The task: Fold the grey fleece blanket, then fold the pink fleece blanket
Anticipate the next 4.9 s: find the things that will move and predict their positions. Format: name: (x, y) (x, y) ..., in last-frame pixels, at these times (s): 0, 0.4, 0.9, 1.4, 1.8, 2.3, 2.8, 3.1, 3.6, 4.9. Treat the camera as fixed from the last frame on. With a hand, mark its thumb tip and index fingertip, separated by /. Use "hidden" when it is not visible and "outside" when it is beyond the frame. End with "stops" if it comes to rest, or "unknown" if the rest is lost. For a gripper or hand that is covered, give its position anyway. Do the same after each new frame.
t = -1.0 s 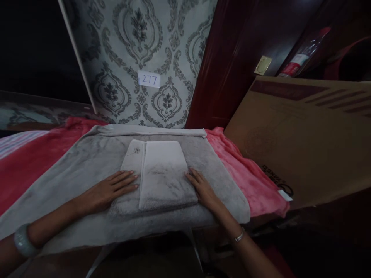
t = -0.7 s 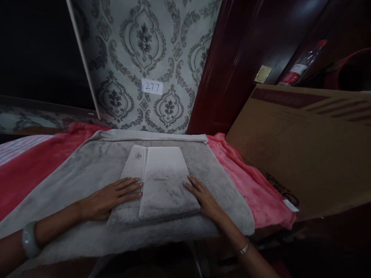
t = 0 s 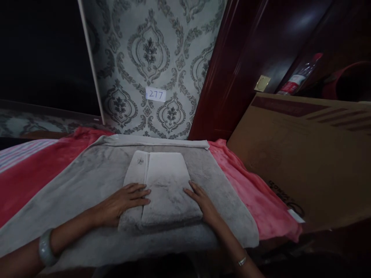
folded grey fleece blanket: (159, 188) (161, 186) (162, 172) (154, 199) (151, 198) (152, 196) (155, 170) (154, 186) stops
left hand: (133, 222)/(150, 203) (140, 204)/(151, 194) (114, 122)/(133, 128) (98, 195)/(114, 184) (102, 170)/(117, 172) (135, 172)/(133, 160) (126, 155)/(124, 139) (126, 177)/(125, 168) (123, 170)/(121, 166) (150, 165)/(148, 157)
right hand: (189, 206)/(183, 190) (190, 191)/(186, 182) (215, 126)/(209, 125) (165, 154)/(164, 151) (211, 191)/(211, 183) (194, 196)/(200, 184) (200, 161)/(206, 149) (189, 178)/(195, 171) (192, 183)/(191, 170) (152, 181)/(157, 169)

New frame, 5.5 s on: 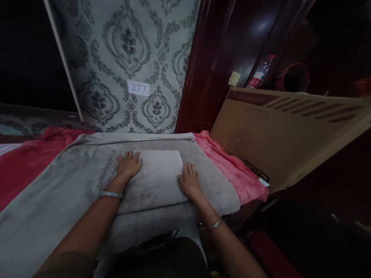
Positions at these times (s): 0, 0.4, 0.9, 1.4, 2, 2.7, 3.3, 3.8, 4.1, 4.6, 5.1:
left hand: (140, 159)/(138, 153) (139, 161)/(140, 154) (133, 160)/(127, 153) (130, 160)/(130, 154) (149, 180)/(148, 167) (132, 174)/(132, 165) (131, 173)/(131, 163) (135, 195)/(136, 180) (135, 194)/(137, 177) (133, 195)/(138, 177) (141, 158)/(141, 151)
right hand: (180, 175)/(183, 164) (146, 160)/(146, 153) (147, 162)/(147, 155) (132, 161)/(131, 155) (156, 161)/(160, 154) (152, 160)/(157, 152) (171, 175)/(173, 164) (140, 195)/(142, 177) (176, 193)/(179, 179) (147, 159)/(149, 150) (148, 161)/(151, 153)

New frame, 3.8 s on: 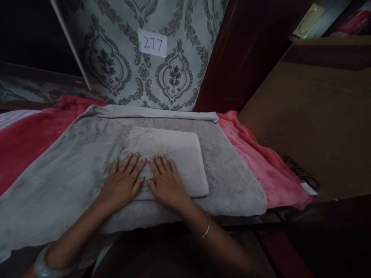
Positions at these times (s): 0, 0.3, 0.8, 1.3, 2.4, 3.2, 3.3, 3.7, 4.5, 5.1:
left hand: (142, 178)/(144, 161) (141, 179)/(144, 159) (140, 179)/(145, 160) (151, 137)/(151, 130) (156, 139)/(152, 131) unknown
right hand: (146, 180)/(150, 160) (187, 183)/(192, 166) (156, 140)/(160, 129) (158, 142)/(162, 133) (155, 157)/(161, 143) unknown

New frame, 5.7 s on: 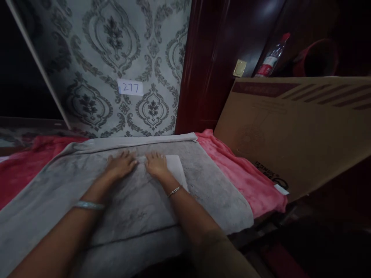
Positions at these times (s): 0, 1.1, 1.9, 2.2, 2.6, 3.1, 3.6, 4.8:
folded grey fleece blanket: (142, 194) (142, 194) (142, 194) (142, 194) (141, 196) (141, 195) (138, 193) (141, 179)
left hand: (135, 162)/(135, 156) (151, 181)/(151, 169) (121, 182)/(121, 172) (107, 180)/(108, 173) (103, 179)/(98, 171) (109, 174)/(102, 173) (105, 172)/(100, 160) (134, 183)/(133, 171)
right hand: (145, 164)/(146, 157) (163, 165)/(166, 159) (151, 180)/(154, 168) (177, 178)/(180, 168) (177, 177)/(180, 163) (176, 174)/(175, 173) (176, 170)/(173, 164) (176, 179)/(178, 167)

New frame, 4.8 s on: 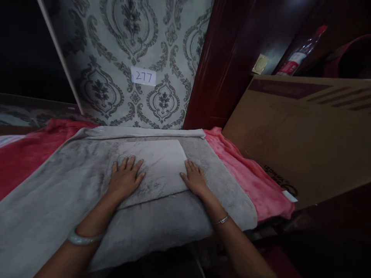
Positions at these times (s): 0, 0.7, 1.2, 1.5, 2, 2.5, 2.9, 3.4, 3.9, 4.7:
left hand: (142, 173)/(141, 161) (143, 175)/(142, 162) (129, 191)/(128, 176) (124, 196)/(122, 180) (123, 197)/(121, 181) (132, 157)/(131, 149) (135, 158)/(133, 150) (135, 159)/(133, 151) (135, 159)/(133, 151) (135, 152)/(130, 145)

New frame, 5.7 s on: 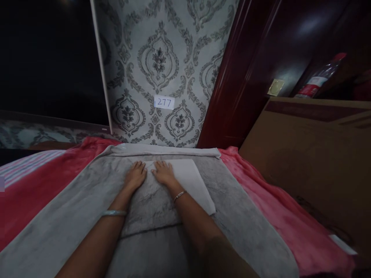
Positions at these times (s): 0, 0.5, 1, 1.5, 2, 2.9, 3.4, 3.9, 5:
folded grey fleece blanket: (165, 192) (165, 192) (165, 192) (165, 191) (164, 191) (163, 192) (171, 203) (172, 229) (174, 223)
left hand: (144, 170)/(145, 164) (148, 169)/(147, 164) (151, 185)/(152, 175) (131, 179)/(127, 174) (135, 178)/(129, 169) unknown
right hand: (153, 171)/(154, 163) (188, 174)/(191, 167) (173, 188)/(175, 176) (204, 182)/(204, 174) (197, 177)/(198, 168) (197, 178)/(196, 166) (222, 186)/(227, 166) (232, 251)/(227, 224) (196, 185)/(196, 180)

